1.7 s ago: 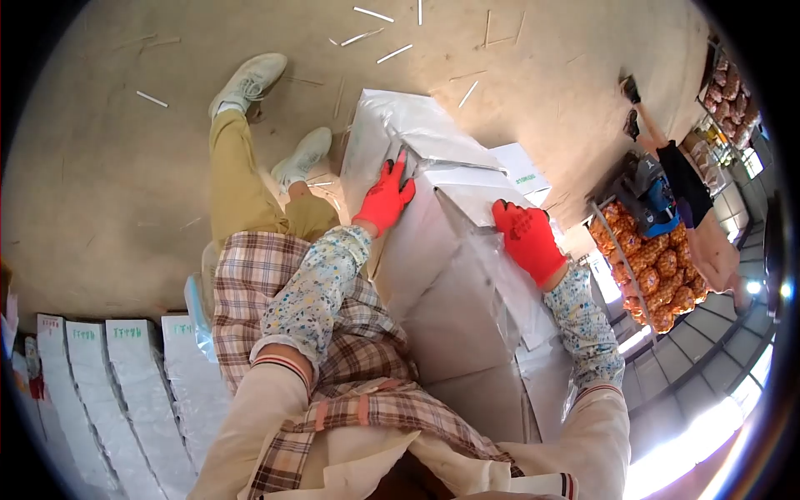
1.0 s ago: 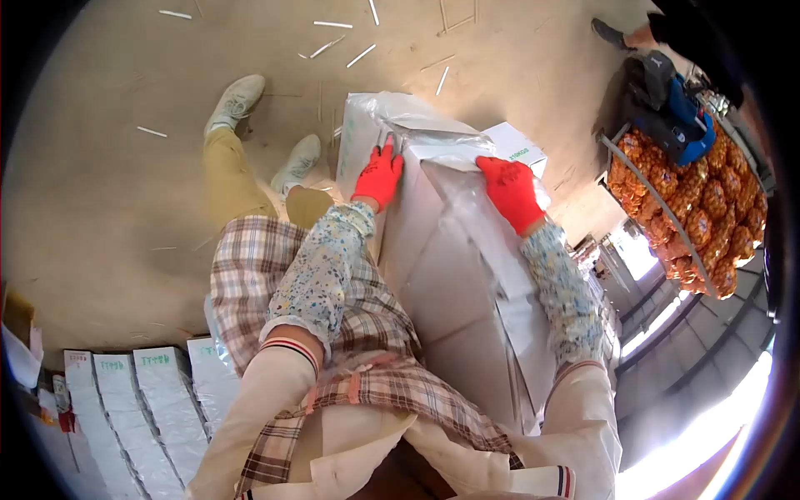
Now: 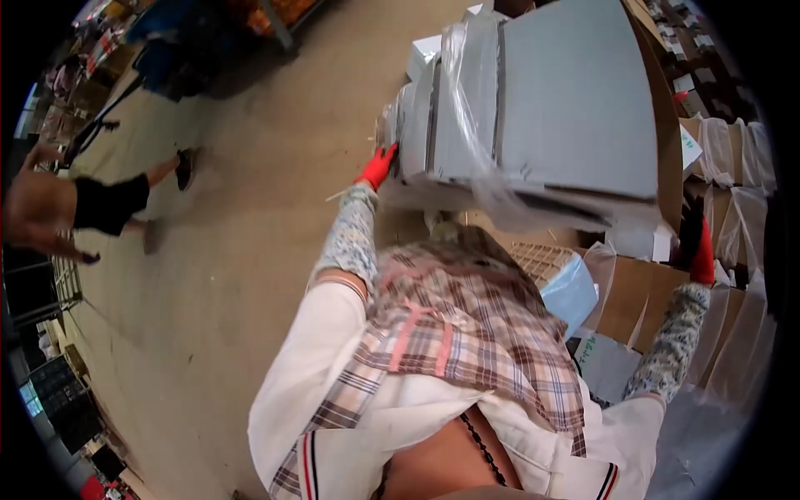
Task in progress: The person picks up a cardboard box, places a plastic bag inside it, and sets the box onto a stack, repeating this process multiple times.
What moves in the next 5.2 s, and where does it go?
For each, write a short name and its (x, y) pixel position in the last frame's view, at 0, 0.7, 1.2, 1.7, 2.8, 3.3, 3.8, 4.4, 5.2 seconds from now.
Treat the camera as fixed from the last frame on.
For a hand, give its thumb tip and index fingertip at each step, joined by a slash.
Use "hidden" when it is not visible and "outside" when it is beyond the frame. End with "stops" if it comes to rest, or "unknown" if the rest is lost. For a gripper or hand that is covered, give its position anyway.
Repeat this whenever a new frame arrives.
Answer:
tall stack of lined white boxes: (512, 131) (509, 111) (499, 106) (488, 102) (445, 35) stops
clear plastic bag: hidden hidden hidden hidden (598, 270) (611, 208) (548, 192) (626, 189) (654, 116)
right hand: (692, 215)/(683, 192) (683, 126)/(683, 113) unknown

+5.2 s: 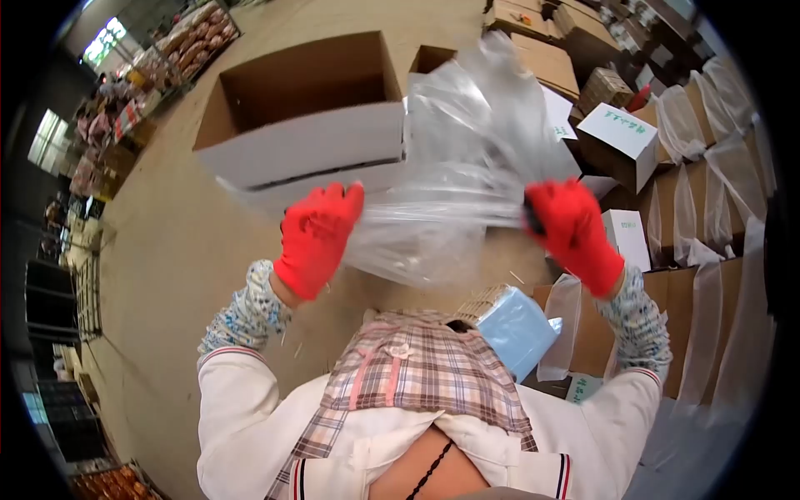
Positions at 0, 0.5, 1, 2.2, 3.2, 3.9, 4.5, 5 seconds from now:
clear plastic bag: (456, 169) (457, 204) (239, 47) (295, 85) (327, 114) stops
white cardboard box with green print: (431, 62) (431, 62) (431, 62) (431, 62) (431, 62) (431, 62) (431, 62) (438, 78)
left hand: (347, 224)/(359, 193) (294, 255)/(290, 237) (116, 190)/(107, 179) (176, 107)/(178, 102) (206, 142)/(210, 137) (327, 290)/(328, 294) (487, 166)/(476, 170) (429, 120)/(424, 124)
right hand: (534, 211)/(537, 201) (653, 168)/(655, 140) (545, 54)/(529, 33) (477, 14)/(470, 15) (474, 107)/(475, 93) (493, 251)/(488, 257) (520, 222)/(521, 227) (446, 88)/(441, 81)

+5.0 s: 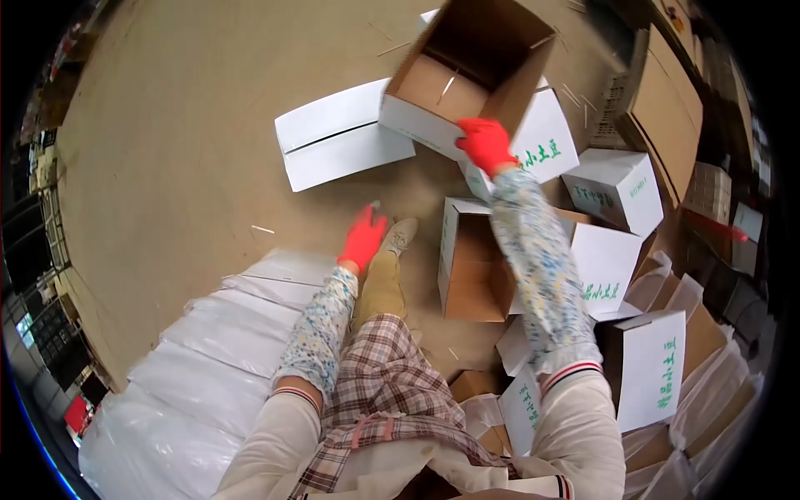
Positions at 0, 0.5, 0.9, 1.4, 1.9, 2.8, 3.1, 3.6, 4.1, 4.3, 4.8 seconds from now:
white cardboard box with green print: (465, 75) (566, 129) stops
white cardboard box with green print: (344, 134) (346, 146) (361, 145) (441, 349) (438, 291) (488, 328) stops
clear plastic bag: hidden hidden hidden hidden hidden hidden hidden (428, 445) (427, 443) (419, 444) (484, 461)
pile of pale blue plastic bags: (416, 447) (416, 447) (416, 447) (416, 447) (416, 447) (407, 432) (411, 433) (431, 447) (438, 450) stops
left hand: (383, 218)/(376, 206) (297, 158)/(278, 165) (250, 189)/(267, 176) (338, 295)/(365, 294) (425, 291)/(418, 276) (422, 412)/(418, 404) (419, 426)/(406, 422) (443, 430)/(442, 411) (430, 429)/(427, 417) (432, 431)/(433, 419) (490, 455)/(487, 451)
right hand: (463, 139)/(459, 111) (418, 162)/(425, 147) (471, 153)/(465, 143) (502, 402)/(503, 389) (488, 406)/(490, 398) (393, 455)/(386, 457) (390, 441)/(378, 449) (419, 445)/(418, 446) (421, 449)/(418, 446) (416, 475)/(417, 471) (461, 467)/(463, 463)

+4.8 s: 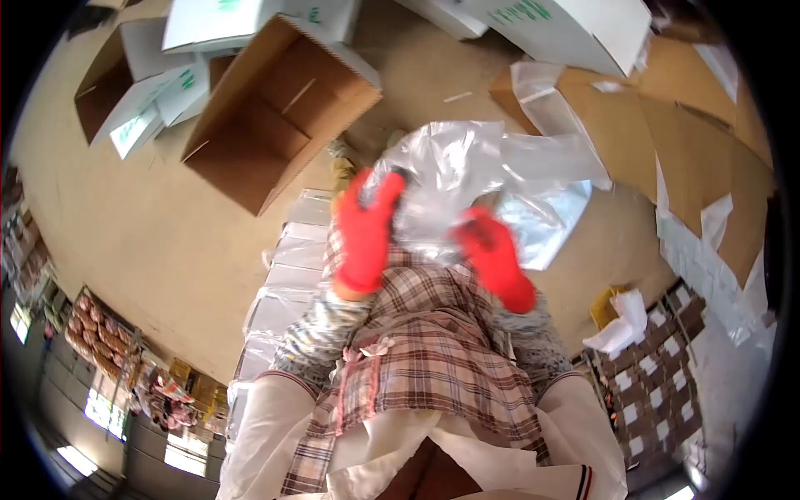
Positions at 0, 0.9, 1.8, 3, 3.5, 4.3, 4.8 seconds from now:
clear plastic bag: (469, 175) (203, 257) (121, 234) (133, 232) (234, 126) (233, 149) (273, 136)
left hand: (392, 175)/(396, 173) (157, 263)/(200, 214) (144, 267)/(145, 232) (147, 262)/(129, 237) (245, 253)/(240, 236) (184, 222)/(188, 215) (251, 235)/(254, 223)
right hand: (460, 229)/(464, 215) (343, 168)/(335, 138) (207, 165)/(214, 143) (218, 85)/(180, 57) (478, 76)/(464, 62) outside (418, 91)/(411, 86)

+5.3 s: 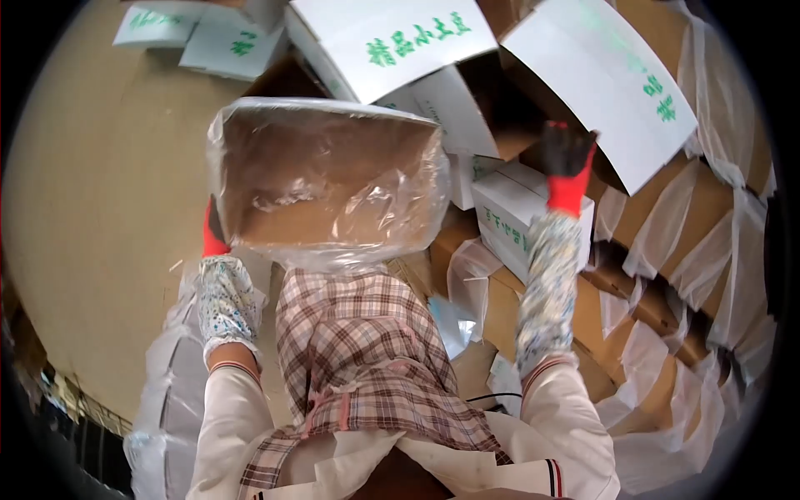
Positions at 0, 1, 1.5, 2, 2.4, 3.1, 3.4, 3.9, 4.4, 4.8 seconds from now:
white cardboard box with green print: (328, 181) (211, 185) (230, 205) (296, 103) stops
clear plastic bag: (331, 185) (204, 184) (262, 141) (359, 108) stops
white cardboard box with green print: (600, 87) (147, 291) (248, 212) (328, 211) (351, 209) (326, 210) stops
clear plastic bag: hidden hidden hidden hidden hidden (447, 353) (461, 361) (538, 427) (532, 487) outside
left hand: (211, 204)/(222, 193) (298, 250)/(304, 235) (313, 276)/(309, 256) (200, 192)/(177, 135) (193, 165)/(157, 129) (488, 330)/(523, 316) (479, 387)/(476, 375) (547, 437)/(539, 431) outside/(510, 494) outside
right hand: (588, 137)/(568, 120) (332, 444)/(318, 433) (346, 280)/(345, 267) (480, 254)/(528, 235) (473, 227)/(484, 222) (436, 365)/(432, 363) (472, 385)/(463, 383) (520, 441)/(521, 426) (560, 469)/(555, 464) (571, 481)/(580, 469)

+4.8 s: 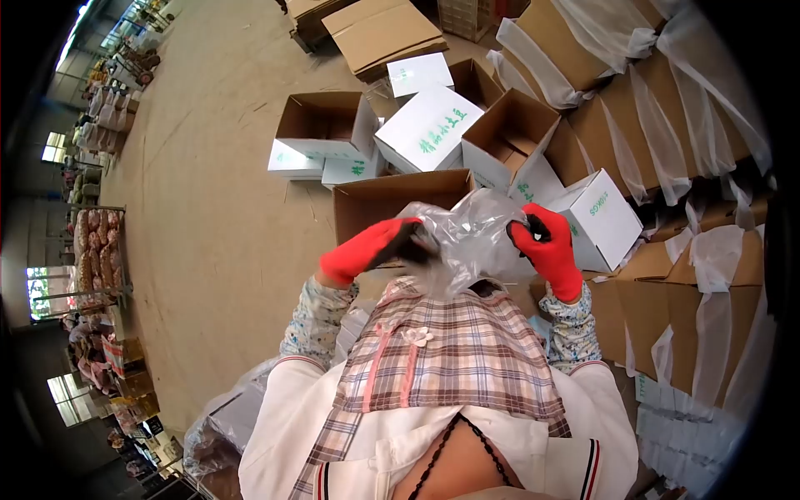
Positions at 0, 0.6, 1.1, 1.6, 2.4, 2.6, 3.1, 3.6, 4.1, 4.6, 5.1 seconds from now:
white cardboard box with green print: (394, 210) (394, 210) (394, 210) (394, 210) (394, 210) (394, 210) (394, 210) (394, 210) (411, 236) (400, 208) (343, 231)
clear plastic bag: (465, 240) (433, 212) (428, 215) (437, 227) (361, 196) (352, 149) (383, 239) (398, 205) (410, 230) (400, 208) (338, 229)
white cardboard box with green print: (510, 140) (510, 140) (510, 140) (510, 140) (510, 140) (510, 140) (510, 140) (510, 140) (510, 140) (505, 137) (359, 177)
left hand: (403, 238)/(421, 229) (385, 203)/(376, 168) (444, 248)/(404, 173) (330, 181)/(330, 176) (248, 207)/(248, 204) (249, 237)/(248, 227) (336, 251)/(338, 223) (317, 208)/(318, 217) (341, 273)/(350, 268) (386, 260)/(376, 241) (379, 259)/(383, 249)
right hand: (510, 228)/(521, 224) (493, 223)/(507, 210) (469, 208)/(463, 204) (555, 167)/(577, 139) (511, 185)/(495, 160) (527, 228)/(514, 213) (432, 222)/(432, 217) (512, 187)/(509, 189) (501, 229)/(500, 221) (519, 132)/(526, 134) (333, 233)/(324, 177)

